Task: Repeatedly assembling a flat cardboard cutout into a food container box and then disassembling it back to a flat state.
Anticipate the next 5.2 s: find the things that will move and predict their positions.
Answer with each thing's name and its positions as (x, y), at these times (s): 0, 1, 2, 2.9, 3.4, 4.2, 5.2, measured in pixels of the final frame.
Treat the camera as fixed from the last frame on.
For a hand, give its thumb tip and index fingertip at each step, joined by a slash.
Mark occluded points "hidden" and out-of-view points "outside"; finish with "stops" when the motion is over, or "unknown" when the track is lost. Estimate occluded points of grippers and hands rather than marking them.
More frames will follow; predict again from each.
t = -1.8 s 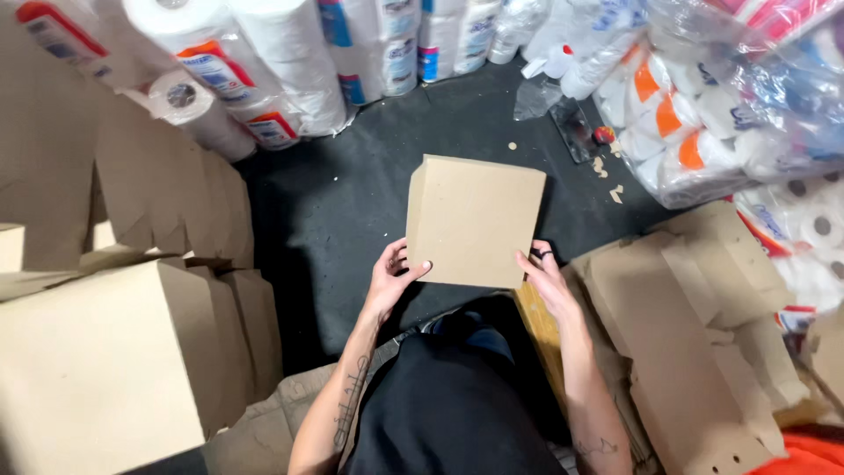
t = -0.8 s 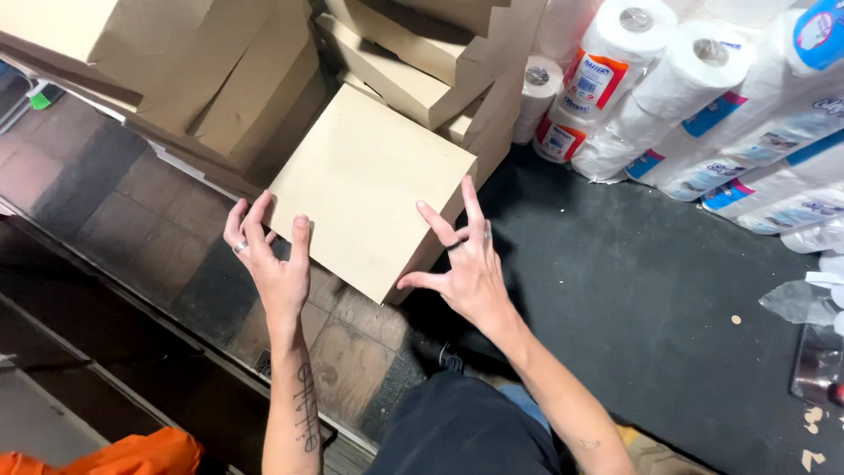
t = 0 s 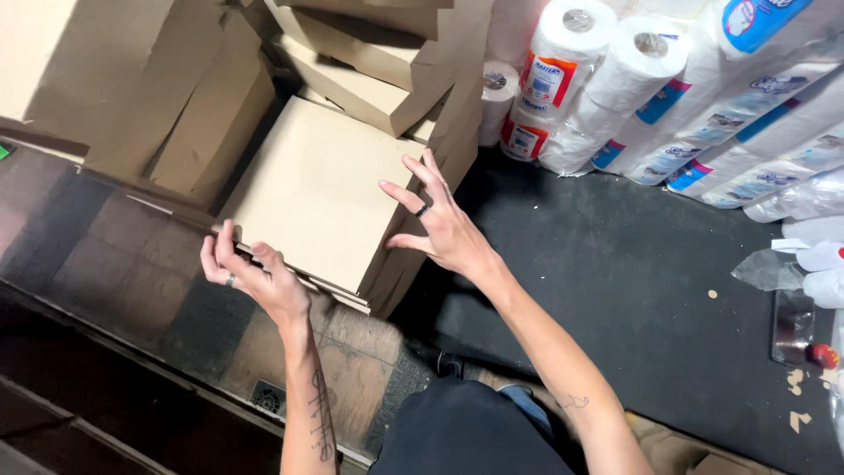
brown cardboard food box: (327, 195) hidden hidden (478, 242) stops
brown cardboard food box: outside outside outside (637, 306) (651, 309) (642, 281) (676, 298)
left hand: (257, 243)/(226, 226) (578, 394)/(576, 380) (597, 405)/(583, 388) (584, 370)/(595, 360) (623, 349)/(616, 346) (543, 325)/(559, 303) (564, 289)/(556, 281)
right hand: (385, 246)/(381, 183) outside outside (617, 394)/(639, 364) (663, 381)/(667, 368) (625, 339)/(617, 339) (602, 337)/(593, 343)

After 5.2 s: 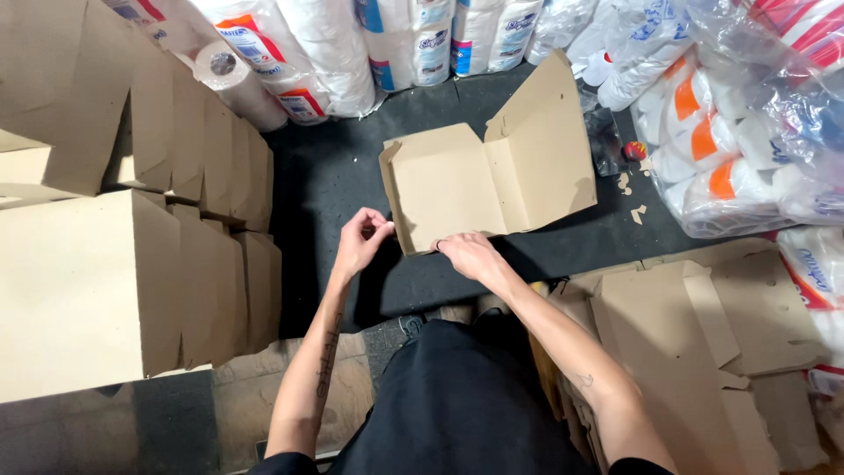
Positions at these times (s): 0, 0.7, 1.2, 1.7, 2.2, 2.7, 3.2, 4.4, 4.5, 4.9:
brown cardboard food box: (488, 178) (502, 201) (494, 179) (489, 178) (506, 193) (498, 196) (494, 190) (477, 164) stops
left hand: (394, 226)/(385, 224) (454, 257)/(447, 249) (525, 252)/(519, 249) (529, 248)/(523, 246) (453, 251)/(456, 240) (461, 234)/(453, 244) (462, 247)/(461, 246) (471, 266)/(469, 264) (469, 263)/(464, 264) (444, 269)/(448, 255)
right hand: (446, 249)/(446, 256) (555, 262)/(552, 266) (580, 287)/(580, 283) (571, 268)/(567, 260) (596, 278)/(602, 261) (500, 260)/(501, 259) (479, 245)/(471, 224) (500, 277)/(506, 268) (504, 275)/(511, 270) (489, 271)/(501, 272)

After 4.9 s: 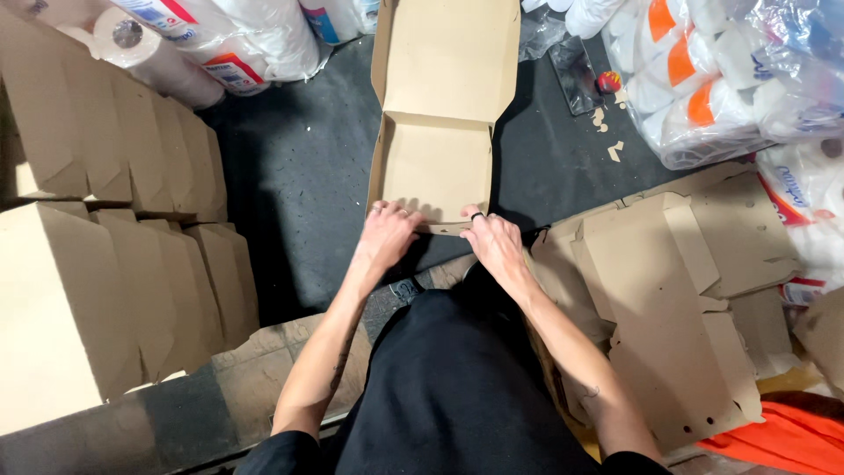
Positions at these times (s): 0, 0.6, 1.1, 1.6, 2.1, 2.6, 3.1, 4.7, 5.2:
brown cardboard food box: (439, 119) (439, 121) (442, 119) (440, 118) (433, 183) (440, 184) (316, 236) hidden hidden
left hand: (415, 238)/(416, 223) (366, 232)/(368, 230) (385, 227)/(386, 219) (381, 235)/(383, 233) (349, 210)/(366, 210) (397, 220)/(380, 218) (308, 331)/(199, 350) (106, 281)/(120, 320) (468, 297)/(472, 260)
right hand: (460, 236)/(473, 235) (464, 235)/(467, 230) (467, 241)/(469, 222) (479, 116)/(501, 99) (533, 186)/(513, 188) (473, 222)/(489, 210) (386, 291)/(376, 239) (482, 283)/(479, 275) (611, 302)/(626, 290)

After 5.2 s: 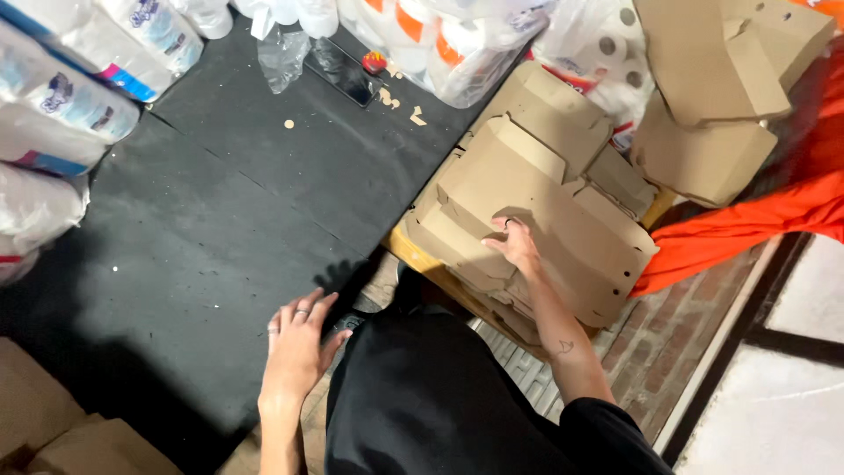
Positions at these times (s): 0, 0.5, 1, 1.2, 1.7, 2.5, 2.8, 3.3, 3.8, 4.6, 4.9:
brown cardboard food box: (547, 222) (547, 222) (550, 221) (550, 221) (600, 188) (274, 214) (280, 209) (275, 204) (259, 194) (248, 192) (248, 189)
left hand: (345, 330)/(329, 295) (354, 324)/(343, 290) (406, 316)/(406, 287) (434, 303)/(437, 278) (456, 295)/(463, 272) (328, 310)/(316, 307) (295, 296)/(296, 284) (302, 258)/(290, 256) (305, 310)/(273, 269) (207, 325)/(205, 317) (214, 320)/(200, 320)
right hand: (486, 240)/(493, 222) (477, 239)/(485, 219) (482, 224)/(477, 216) (507, 218)/(506, 218) (594, 218)/(596, 219) (243, 331)/(210, 331) (362, 274)/(325, 248) (331, 242)/(321, 233) (321, 239)/(321, 248) (262, 278)/(266, 282) (262, 283)/(270, 289)

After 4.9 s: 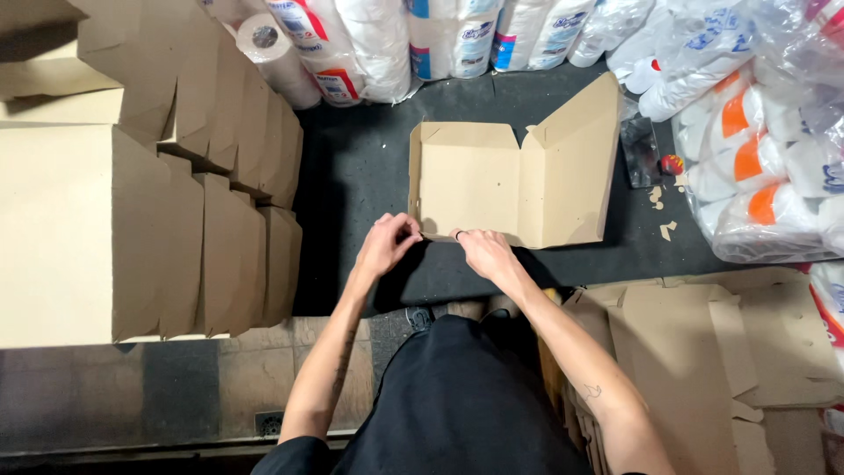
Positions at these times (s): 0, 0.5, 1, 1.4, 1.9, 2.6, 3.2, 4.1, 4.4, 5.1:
brown cardboard food box: (517, 178) (524, 209) (523, 185) (517, 167) (512, 179) (513, 188) (501, 179) (502, 160) (505, 154) (510, 151)
left hand: (420, 237)/(415, 229) (435, 189)/(457, 187) (500, 254)/(497, 243) (527, 246)/(522, 239) (533, 250)/(526, 247) (478, 240)/(472, 240) (470, 233)/(475, 233) (437, 270)/(452, 265) (476, 258)/(467, 254) (428, 241)/(437, 238)
right hand: (469, 243)/(466, 251) (502, 296)/(498, 307) (574, 278)/(572, 261) (585, 304)/(596, 285) (581, 277)/(582, 277) (519, 267)/(519, 250) (502, 239)/(507, 242) (476, 270)/(473, 250) (507, 278)/(516, 276) (508, 265)/(509, 264)

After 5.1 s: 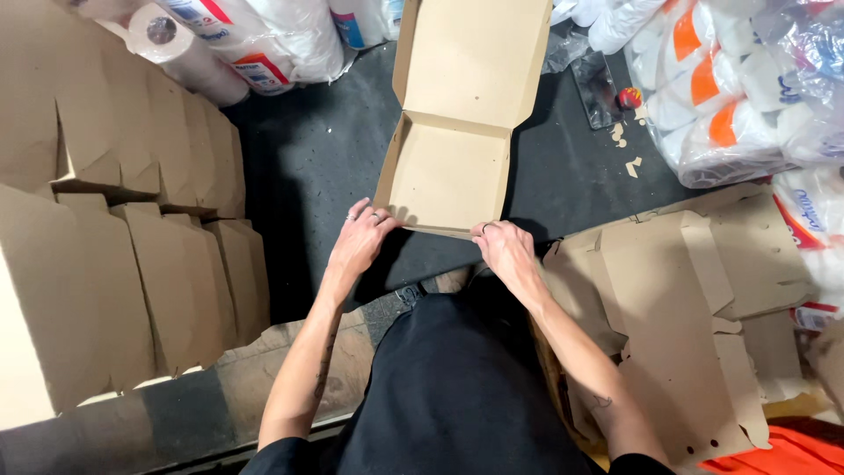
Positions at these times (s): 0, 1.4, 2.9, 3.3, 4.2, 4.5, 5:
brown cardboard food box: (458, 121) (462, 119) (450, 187) (329, 234) outside outside hidden
left hand: (391, 231)/(399, 226) (391, 234)/(394, 232) (393, 240)/(377, 214) (362, 342)/(322, 311) (389, 325)/(377, 321) (448, 298)/(444, 291) (475, 284)/(473, 276)
right hand: (477, 240)/(477, 239) (483, 146)/(507, 117) (469, 230)/(492, 213) (386, 292)/(374, 231) (335, 300)/(331, 289) (522, 268)/(524, 266) (624, 320)/(639, 314)

